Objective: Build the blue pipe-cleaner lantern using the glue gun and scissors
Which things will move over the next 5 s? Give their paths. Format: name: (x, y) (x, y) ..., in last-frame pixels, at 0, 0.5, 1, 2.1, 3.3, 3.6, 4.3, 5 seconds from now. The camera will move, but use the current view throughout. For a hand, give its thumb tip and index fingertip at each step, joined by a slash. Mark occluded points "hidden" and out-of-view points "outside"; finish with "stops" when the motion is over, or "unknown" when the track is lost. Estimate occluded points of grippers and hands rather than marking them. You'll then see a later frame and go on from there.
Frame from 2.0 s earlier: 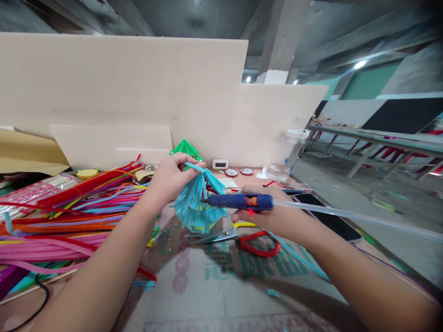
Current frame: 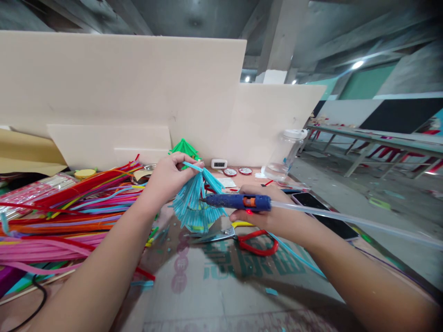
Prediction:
blue hot glue gun: (239, 202) (244, 196) (239, 201) (239, 203) (237, 206) (238, 204) (254, 166) (234, 174)
short blue pipe-cleaner piece: (193, 167) (193, 167) (193, 167) (193, 167) (193, 167) (193, 167) (183, 151) (193, 159)
left hand: (204, 167)/(199, 169) (204, 167)/(199, 169) (203, 167)/(199, 168) (203, 166)/(199, 168) (202, 166)/(199, 168) (203, 166)/(198, 168) (182, 149)/(184, 150) (182, 151)/(186, 154)
right hand: (229, 216)/(243, 210) (230, 209)/(244, 205) (229, 216)/(242, 210) (230, 216)/(240, 210) (230, 222)/(236, 213) (229, 218)/(242, 210) (251, 171)/(252, 176) (237, 182)/(240, 178)

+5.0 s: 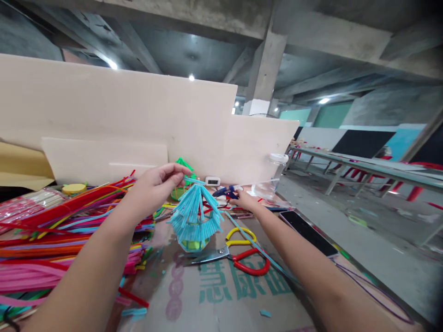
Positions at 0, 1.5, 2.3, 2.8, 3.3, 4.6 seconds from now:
short blue pipe-cleaner piece: (195, 181) (203, 209) (201, 209) stops
left hand: (186, 174)/(188, 176) (202, 186)/(203, 185) (202, 188)/(199, 186) (202, 187)/(199, 187) (201, 187)/(199, 187) (205, 202)/(202, 188)
right hand: (230, 200)/(232, 196) (207, 226)/(213, 242) (205, 229)/(212, 243) (202, 229)/(206, 244) (197, 233)/(200, 241) (197, 229)/(201, 238)

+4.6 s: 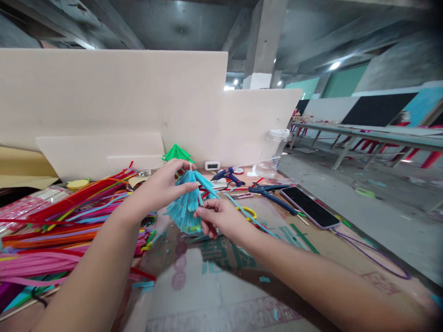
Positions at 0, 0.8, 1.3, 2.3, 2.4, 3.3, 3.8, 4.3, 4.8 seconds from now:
short blue pipe-cleaner piece: (143, 285) (143, 285) (143, 285) (140, 289) (144, 283) (185, 224) (207, 192) (217, 182) (217, 182)
red pipe cleaner: (143, 274) (143, 274) (143, 274) (143, 274) (137, 278) (164, 261) (167, 260) stops
left hand: (198, 184)/(195, 171) (199, 184)/(195, 170) (193, 171)/(193, 165) (167, 151)/(169, 168) (165, 151)/(168, 167) (180, 159)/(180, 170) (195, 170)/(194, 178) (220, 186)/(216, 191) (210, 181)/(205, 191)
right hand: (193, 211)/(198, 219) (211, 202)/(216, 211) (233, 186)/(233, 190) (142, 304)/(149, 283) (143, 289)/(146, 281) (195, 272)/(195, 257) (215, 213)/(212, 216) (221, 187)/(216, 188) (228, 186)/(226, 187)

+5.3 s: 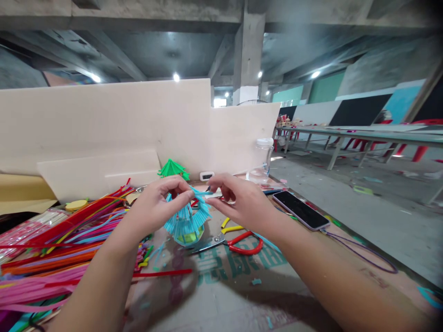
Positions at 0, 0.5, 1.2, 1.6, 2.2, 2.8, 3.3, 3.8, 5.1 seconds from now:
short blue pipe-cleaner piece: (203, 194) (205, 193) (206, 193) (207, 194) (202, 193) (200, 190) (204, 195) (203, 196) (174, 174)
left hand: (194, 193)/(191, 202) (201, 197)/(203, 193) (199, 195)/(201, 193) (201, 193)/(201, 195) (190, 194)/(194, 194) (195, 193)/(197, 192) (200, 197)/(202, 194) (200, 201)/(202, 199) (169, 176)/(169, 182)
right hand: (209, 200)/(209, 191) (210, 197)/(211, 197) (211, 197)/(209, 198) (212, 199)/(211, 198) (215, 194)/(212, 196) (215, 194)/(214, 196) (210, 199)/(205, 193) (210, 202)/(207, 201) (210, 195)/(212, 198)

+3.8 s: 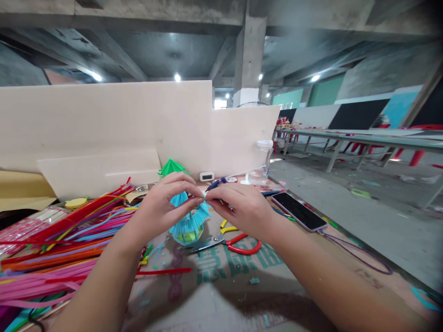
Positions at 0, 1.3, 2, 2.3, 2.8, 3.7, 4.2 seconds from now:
blue hot glue gun: (219, 183) (219, 183) (219, 183) (219, 183) (219, 183) (218, 184) (209, 207)
short blue pipe-cleaner piece: (204, 195) (176, 173) (175, 178) (180, 179) (154, 166) (169, 178) (175, 182)
left hand: (200, 200)/(203, 198) (170, 176)/(171, 181) (170, 173)/(162, 188) (172, 175)/(171, 181) (148, 163)/(137, 175) (164, 178)/(174, 178) (183, 182)/(183, 181)
right hand: (210, 201)/(208, 201) (211, 195)/(212, 198) (232, 191)/(233, 190) (227, 193)/(230, 185) unknown

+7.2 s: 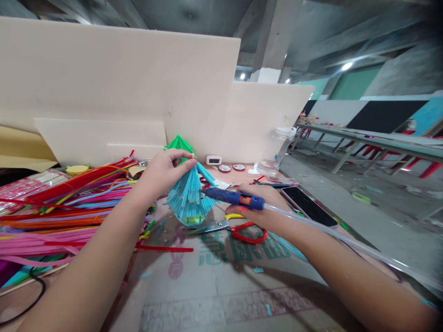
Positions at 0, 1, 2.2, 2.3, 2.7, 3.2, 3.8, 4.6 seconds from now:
blue hot glue gun: (235, 198) (235, 200) (234, 200) (234, 200) (236, 198) (248, 169) (226, 173) (222, 170)
left hand: (196, 161)/(194, 161) (196, 161)/(193, 160) (196, 161)/(193, 162) (195, 161)/(193, 161) (196, 161)/(193, 161) (175, 146)/(181, 138) (173, 149)/(184, 150) (190, 155)/(191, 157)
right hand: (225, 211)/(238, 205) (226, 213)/(239, 206) (227, 214)/(235, 208) (227, 214)/(235, 207) (226, 212)/(238, 206) (243, 175)/(240, 180) (227, 177)/(228, 174) (226, 174)/(224, 174)

